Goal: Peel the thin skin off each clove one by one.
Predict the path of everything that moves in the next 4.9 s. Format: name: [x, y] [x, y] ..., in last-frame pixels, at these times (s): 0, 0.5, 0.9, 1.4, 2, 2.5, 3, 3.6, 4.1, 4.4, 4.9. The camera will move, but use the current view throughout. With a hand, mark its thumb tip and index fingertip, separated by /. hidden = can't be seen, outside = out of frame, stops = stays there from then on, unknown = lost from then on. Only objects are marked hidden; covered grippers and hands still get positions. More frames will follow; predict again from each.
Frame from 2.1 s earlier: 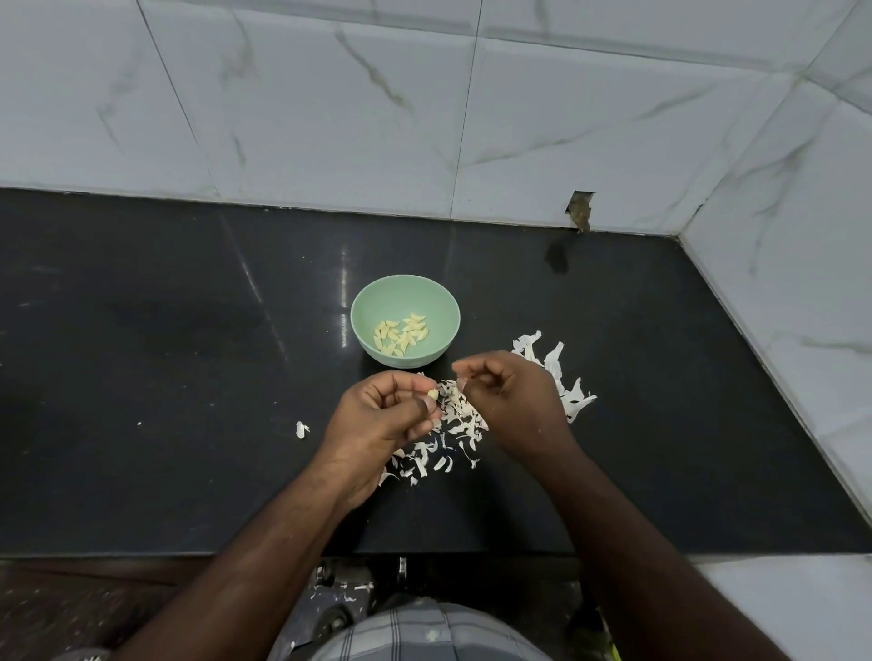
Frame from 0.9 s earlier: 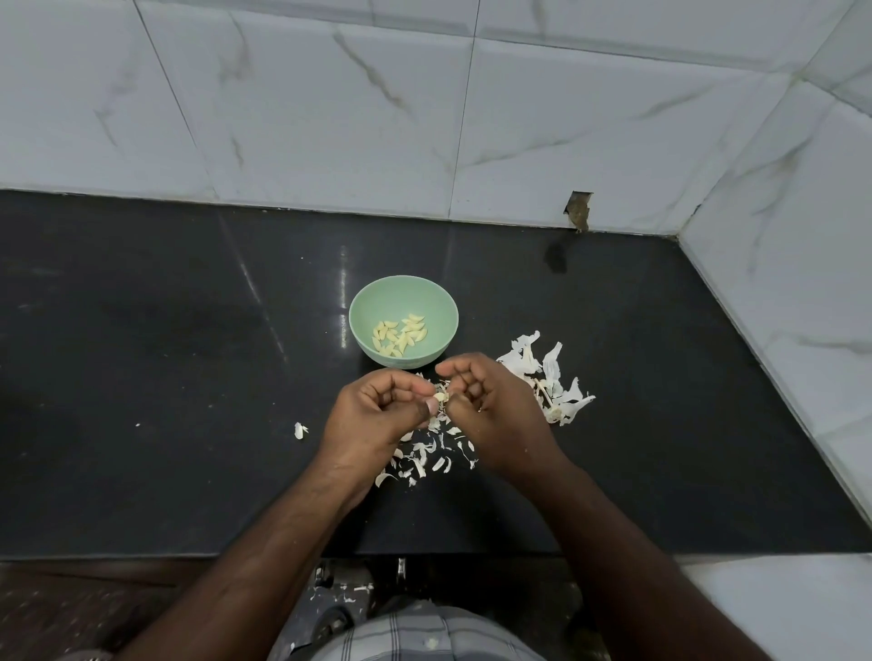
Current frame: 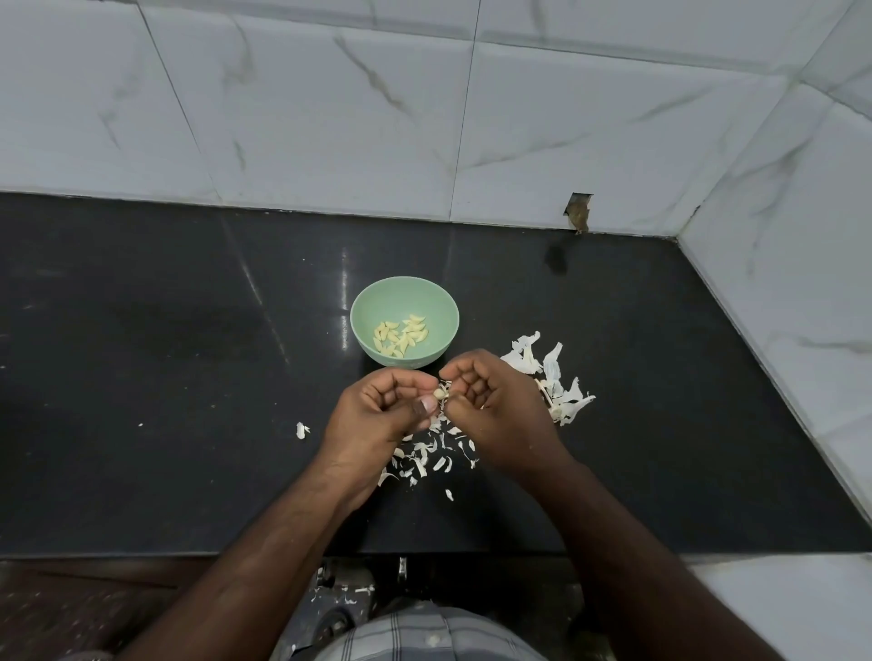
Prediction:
small garlic clove: hidden hidden hidden hidden hidden hidden hidden [435, 436] [432, 417] [438, 406] [457, 387]
left hand: [436, 403]/[436, 386] [423, 396]/[434, 381] [426, 399]/[432, 391] [429, 406]/[432, 385] [434, 399]/[433, 394] [393, 391]/[406, 383] [389, 453]/[387, 436] [397, 446]/[396, 439] [429, 414]/[424, 430] [430, 408]/[433, 409] [433, 406]/[434, 394]
right hand: [451, 401]/[440, 382] [480, 382]/[463, 373] [449, 384]/[445, 369] [455, 382]/[446, 385] [448, 387]/[431, 366] [444, 396]/[452, 384] [417, 377]/[423, 376] [437, 443]/[435, 435] [433, 420]/[443, 409] [440, 408]/[450, 398] [455, 401]/[468, 379]

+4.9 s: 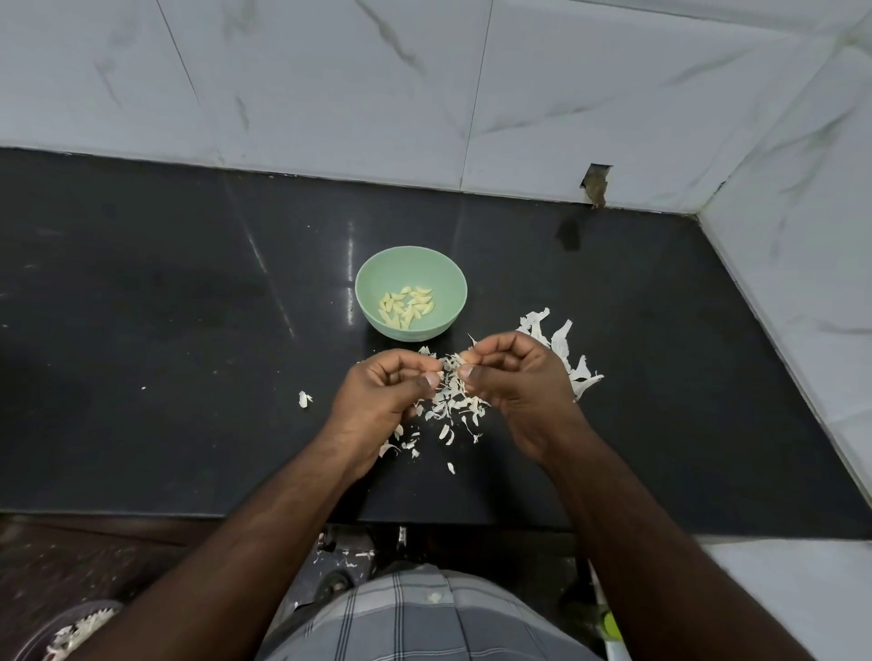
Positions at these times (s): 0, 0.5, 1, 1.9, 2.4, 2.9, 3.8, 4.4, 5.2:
left hand: [437, 380]/[439, 368] [449, 371]/[450, 365] [424, 379]/[425, 376] [401, 368]/[403, 346] [402, 337]/[399, 314] [392, 334]/[397, 331] [392, 343]/[397, 337] [393, 342]/[397, 336] [398, 333]/[403, 328]
right hand: [461, 375]/[475, 354] [457, 379]/[471, 361] [465, 372]/[458, 357] [460, 290]/[433, 258] [458, 332]/[430, 304] [460, 333]/[422, 313] [452, 364]/[418, 333] [447, 361]/[416, 314] [452, 340]/[467, 343]

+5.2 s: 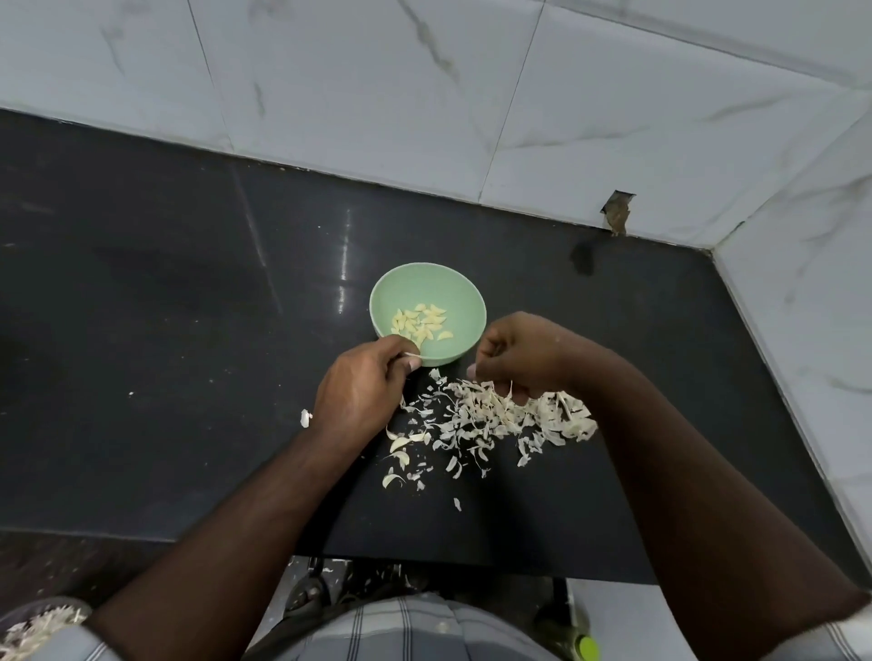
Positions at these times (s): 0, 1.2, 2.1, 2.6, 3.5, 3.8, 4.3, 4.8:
small garlic clove: hidden hidden [438, 431] [445, 418] [458, 408] [451, 407] [450, 406] [452, 415]
left hand: [414, 358]/[419, 352] [402, 440]/[406, 443] [412, 443]/[418, 420] [437, 421]/[447, 431] [451, 415]/[461, 426] [453, 410]/[446, 428] [442, 396]/[449, 412] [432, 405]/[446, 415]
right hand: [472, 372]/[487, 376] [420, 441]/[417, 442] [440, 431]/[439, 428] [451, 416]/[447, 417] [465, 406]/[461, 409] [460, 403]/[453, 394] [467, 401]/[455, 407] [459, 421]/[458, 425]

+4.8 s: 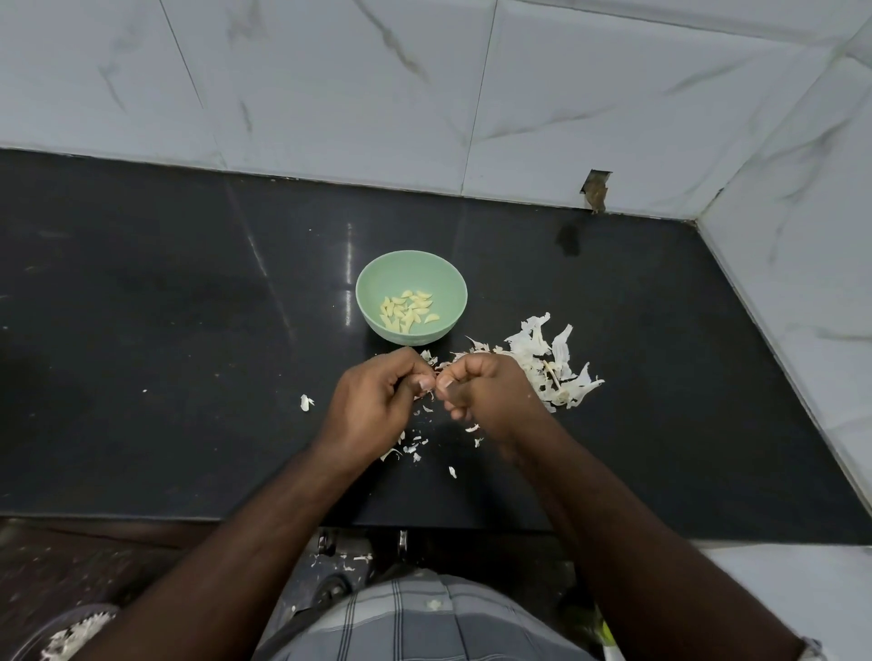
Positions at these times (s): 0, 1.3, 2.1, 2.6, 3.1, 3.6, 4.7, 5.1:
small garlic clove: [436, 383] [431, 387] [432, 383] [459, 374] [431, 387] stops
left hand: [417, 375]/[430, 382] [431, 376]/[428, 386] [431, 389]/[434, 376] [424, 382]/[423, 371] [430, 386]/[426, 382] [425, 381]/[430, 383] [432, 374]/[430, 367] [430, 390]/[432, 365]
right hand: [444, 390]/[442, 391] [430, 399]/[440, 395] [434, 387]/[436, 387] [462, 378]/[458, 374] [438, 387]/[435, 391] [442, 381]/[437, 387] [438, 382]/[435, 386] [447, 380]/[445, 386]

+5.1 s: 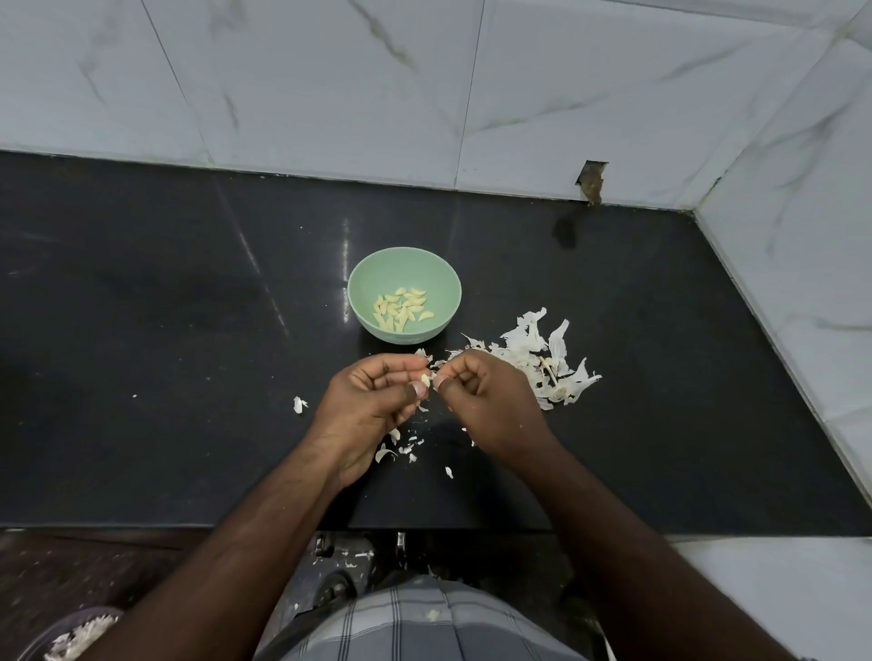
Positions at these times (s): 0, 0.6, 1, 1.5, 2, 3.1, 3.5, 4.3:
small garlic clove: hidden hidden hidden [407, 398] [410, 401] [425, 394] [422, 393] [434, 380]
left hand: [424, 390]/[426, 365] [425, 399]/[414, 370] [413, 394]/[406, 373] [364, 400]/[373, 390] [373, 398]/[376, 398] [422, 402]/[422, 384] [418, 390]/[417, 387] [425, 383]/[431, 370]
right hand: [441, 380]/[439, 386] [437, 389]/[427, 375] [422, 390]/[417, 382] [418, 351]/[400, 346] [419, 403]/[407, 395] [433, 404]/[429, 407] [435, 388]/[425, 394] [446, 382]/[443, 382]

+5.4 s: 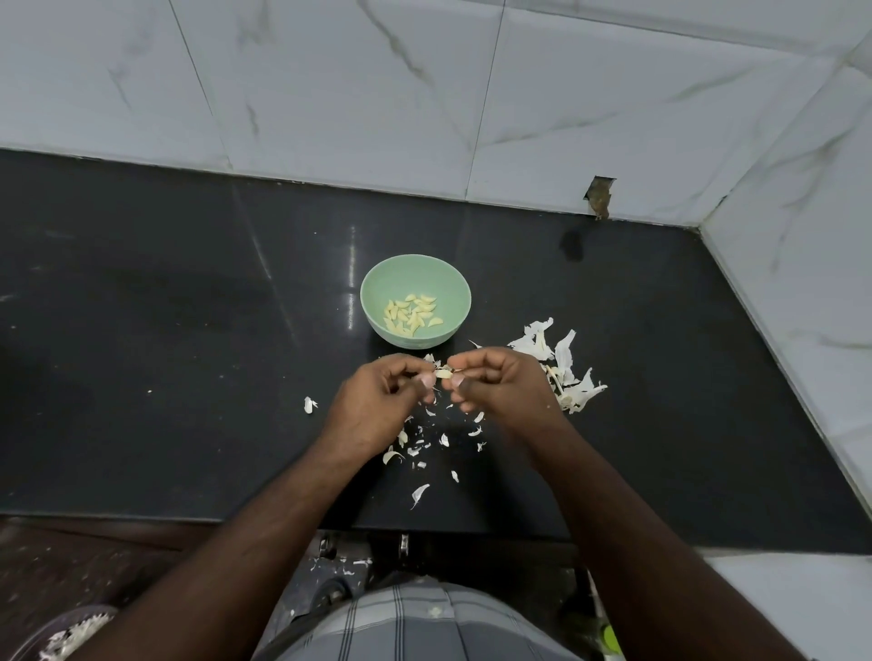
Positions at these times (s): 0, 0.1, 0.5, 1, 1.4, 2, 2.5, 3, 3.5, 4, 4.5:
small garlic clove: [443, 373] [443, 376] [441, 377] [434, 311] [433, 324] stops
small garlic clove: hidden hidden hidden [400, 436] [400, 436] [400, 436] [399, 436] [417, 395] [436, 388] [434, 389] [431, 382]
strip of garlic skin: [418, 493] [418, 493] [418, 493] [418, 493] [426, 469] hidden hidden hidden hidden hidden hidden
left hand: [434, 378]/[440, 368] [440, 377]/[445, 370] [440, 374]/[435, 394] [388, 414]/[381, 405] [392, 455]/[383, 444] [377, 429]/[371, 432] [381, 426]/[379, 427] [411, 398]/[412, 403] [429, 391]/[426, 391] [429, 389]/[433, 390] [431, 395]/[434, 379]
right hand: [453, 383]/[450, 366] [450, 383]/[450, 372] [445, 382]/[436, 376] [426, 303]/[428, 290] [421, 463]/[446, 461] [435, 401]/[421, 390] [405, 429]/[401, 429] [422, 407]/[417, 383] [435, 398]/[438, 380] [423, 402]/[432, 391] [434, 384]/[434, 376]

